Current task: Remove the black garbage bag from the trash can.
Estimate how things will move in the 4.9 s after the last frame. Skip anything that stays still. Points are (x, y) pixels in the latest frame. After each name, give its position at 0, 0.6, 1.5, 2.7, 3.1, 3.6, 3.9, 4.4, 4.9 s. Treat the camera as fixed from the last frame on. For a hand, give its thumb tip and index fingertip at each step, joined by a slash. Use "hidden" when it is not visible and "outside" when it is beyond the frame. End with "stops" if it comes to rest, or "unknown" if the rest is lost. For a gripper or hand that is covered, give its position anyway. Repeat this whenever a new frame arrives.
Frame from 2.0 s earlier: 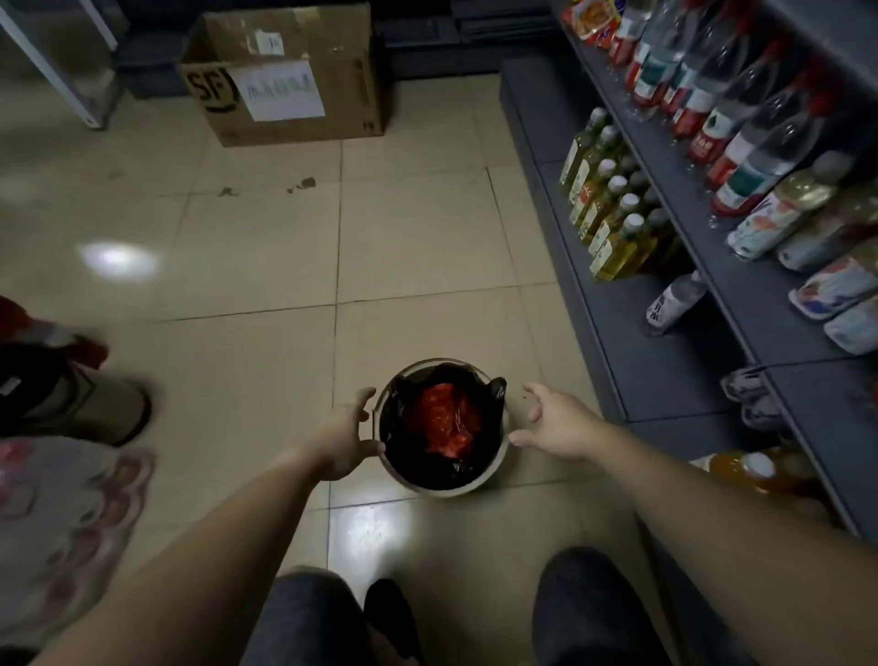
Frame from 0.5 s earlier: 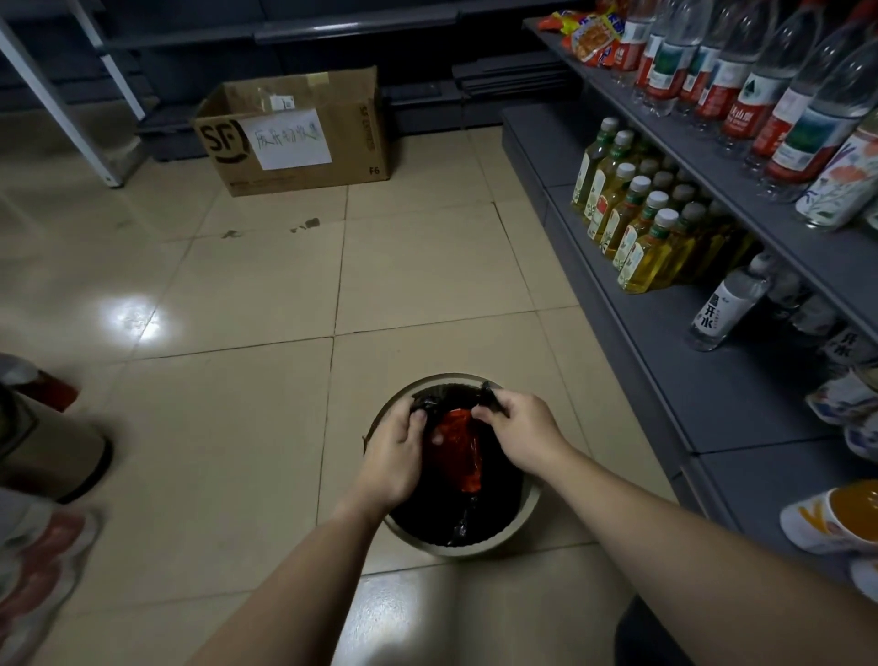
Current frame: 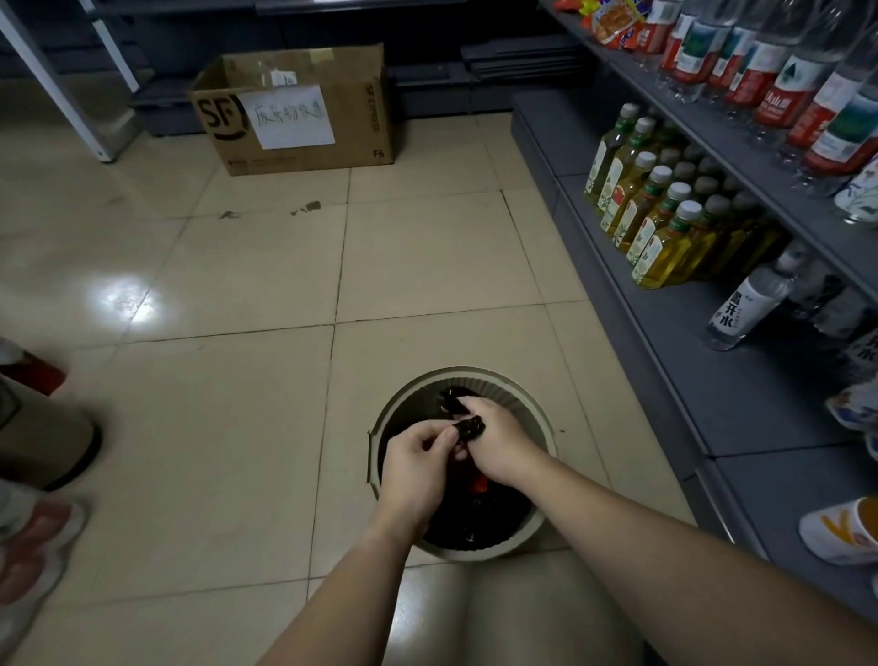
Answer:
black garbage bag: (464, 488) (463, 494) (456, 481) (456, 472) (449, 472) (458, 472) (457, 477) (450, 480) (446, 476)
left hand: (451, 430)/(467, 431) (451, 426)/(449, 438) (441, 421)/(440, 442) (432, 392)/(433, 406) (428, 402)/(426, 414) (426, 403)/(421, 417) (449, 403)/(439, 428) (426, 426)/(432, 433) (415, 511)/(378, 419)
right hand: (457, 425)/(446, 415) (456, 442)/(450, 382) (464, 435)/(472, 409) (491, 435)/(498, 412) (476, 432)/(483, 442) (494, 432)/(502, 447) (451, 421)/(451, 405) (439, 425)/(442, 422) (454, 423)/(457, 422)

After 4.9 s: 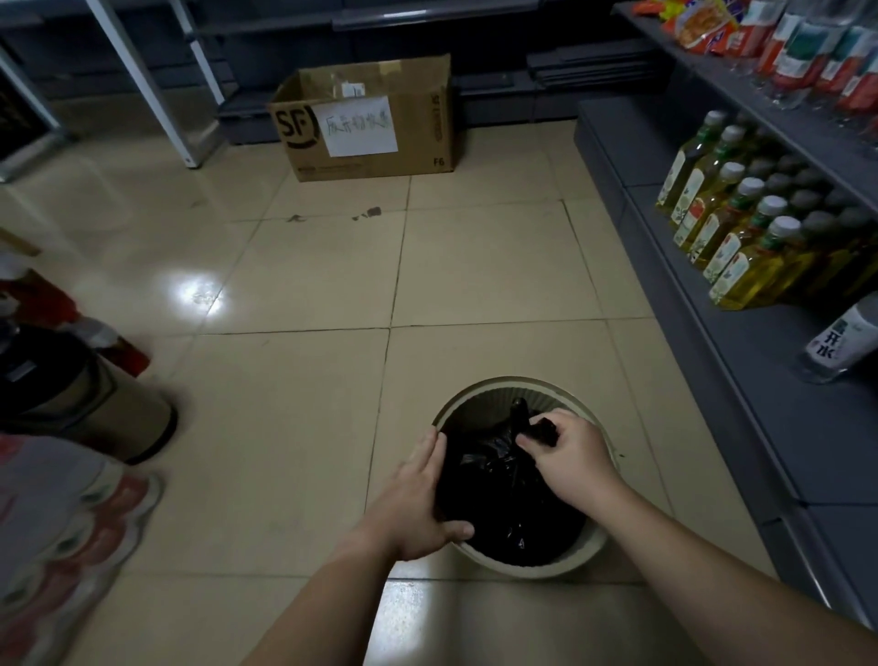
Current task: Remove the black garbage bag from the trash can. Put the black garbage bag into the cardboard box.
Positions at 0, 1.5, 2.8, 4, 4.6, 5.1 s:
black garbage bag: (508, 494) outside outside outside (359, 79) (360, 63)
left hand: (474, 527)/(439, 429) outside outside outside (357, 95)/(356, 93) (356, 75)/(355, 76)

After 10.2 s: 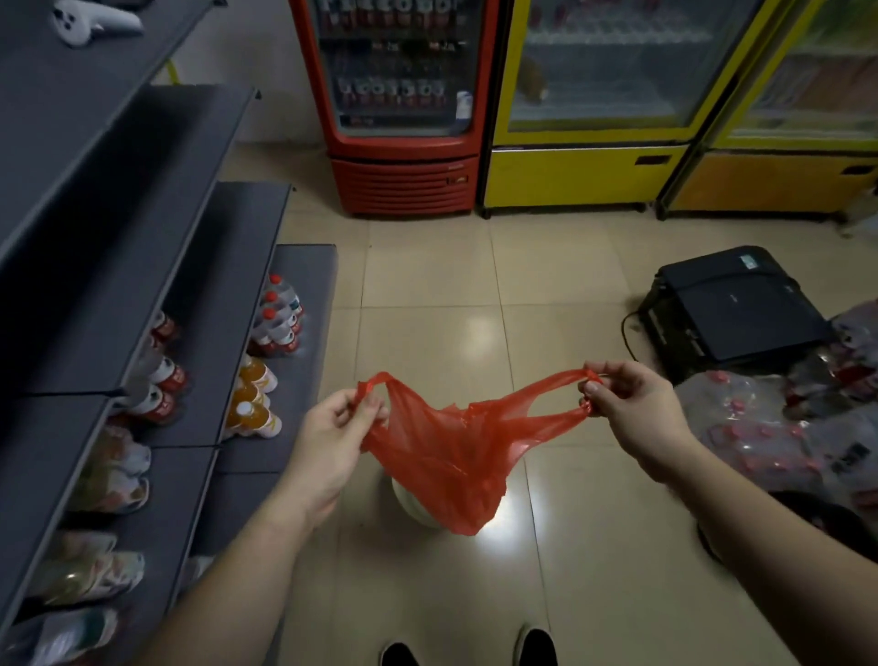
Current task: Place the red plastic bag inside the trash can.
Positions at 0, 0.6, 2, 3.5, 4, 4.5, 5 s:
red plastic bag: (453, 453) (442, 480) (441, 482) (443, 502) (442, 498) (445, 497) (444, 481)
left hand: (374, 396)/(385, 405) (392, 464)/(396, 467) (418, 484)/(417, 483) (402, 538)/(406, 534) (404, 535)/(407, 517) (396, 488)/(398, 486) (387, 462)/(390, 465)
right hand: (590, 386)/(585, 370) (517, 448)/(514, 441) (456, 461)/(443, 455) (512, 511)/(501, 514) (501, 512)/(497, 501) (496, 484)/(496, 477) (499, 450)/(498, 456)

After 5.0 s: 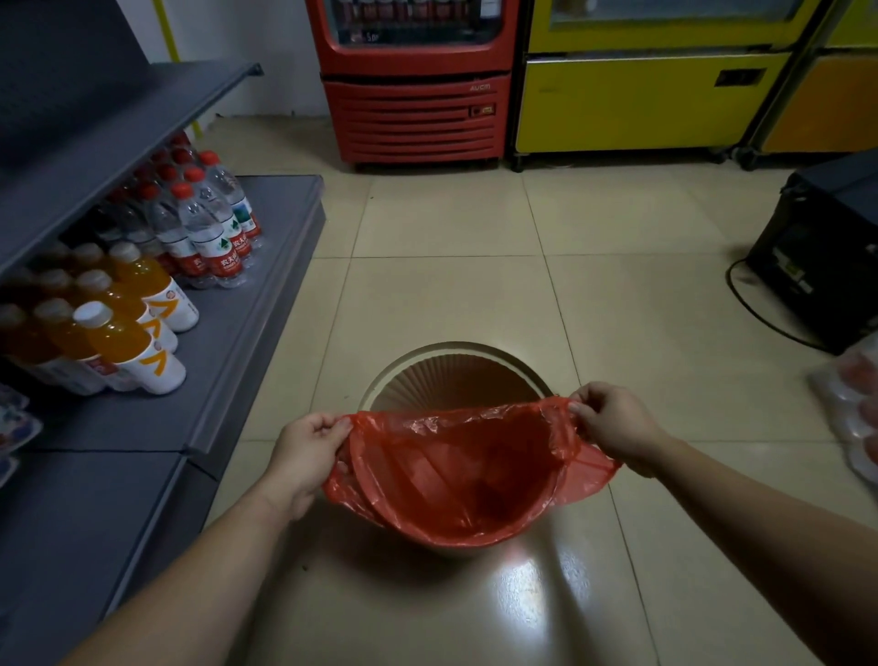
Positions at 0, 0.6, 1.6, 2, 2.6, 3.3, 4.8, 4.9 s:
red plastic bag: (461, 471) (461, 478) (461, 498) (464, 494) (466, 493) (457, 512) (450, 468) (449, 466)
round beige trash can: (460, 446) (460, 446) (462, 492) (464, 489) (466, 493) (460, 513) (443, 472) (443, 472)
left hand: (346, 421)/(352, 430) (391, 411)/(382, 422) (397, 402)/(399, 397) (401, 399)/(397, 410) (396, 397)/(400, 409) (340, 449)/(342, 469) (332, 484)/(338, 486) (331, 487)/(337, 492)
right hand: (573, 405)/(571, 415) (524, 407)/(533, 412) (521, 396)/(518, 386) (512, 396)/(519, 402) (502, 392)/(505, 403) (552, 448)/(567, 462) (567, 453)/(565, 469) (566, 452)/(565, 471)

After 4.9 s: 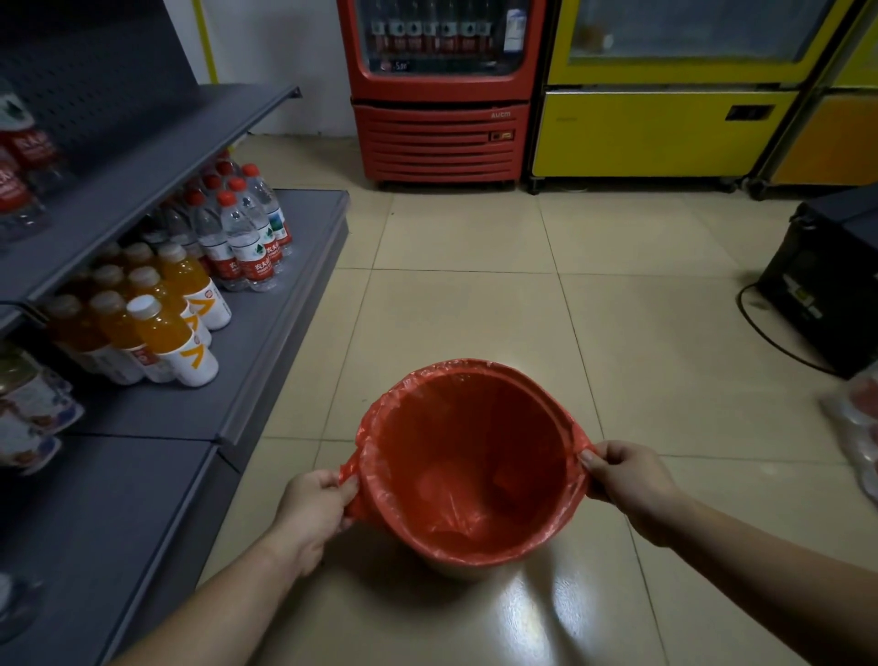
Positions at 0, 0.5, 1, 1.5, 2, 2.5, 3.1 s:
left hand: (358, 477)/(363, 482) (374, 476)/(373, 493) (359, 492)/(369, 497) (383, 497)/(387, 509) (369, 499)/(369, 507) (377, 391)/(378, 400) (381, 390)/(380, 411)
right hand: (583, 454)/(581, 471) (565, 480)/(572, 505) (574, 490)/(581, 509) (541, 508)/(546, 536) (576, 505)/(580, 521) (546, 395)/(547, 405) (552, 395)/(553, 415)

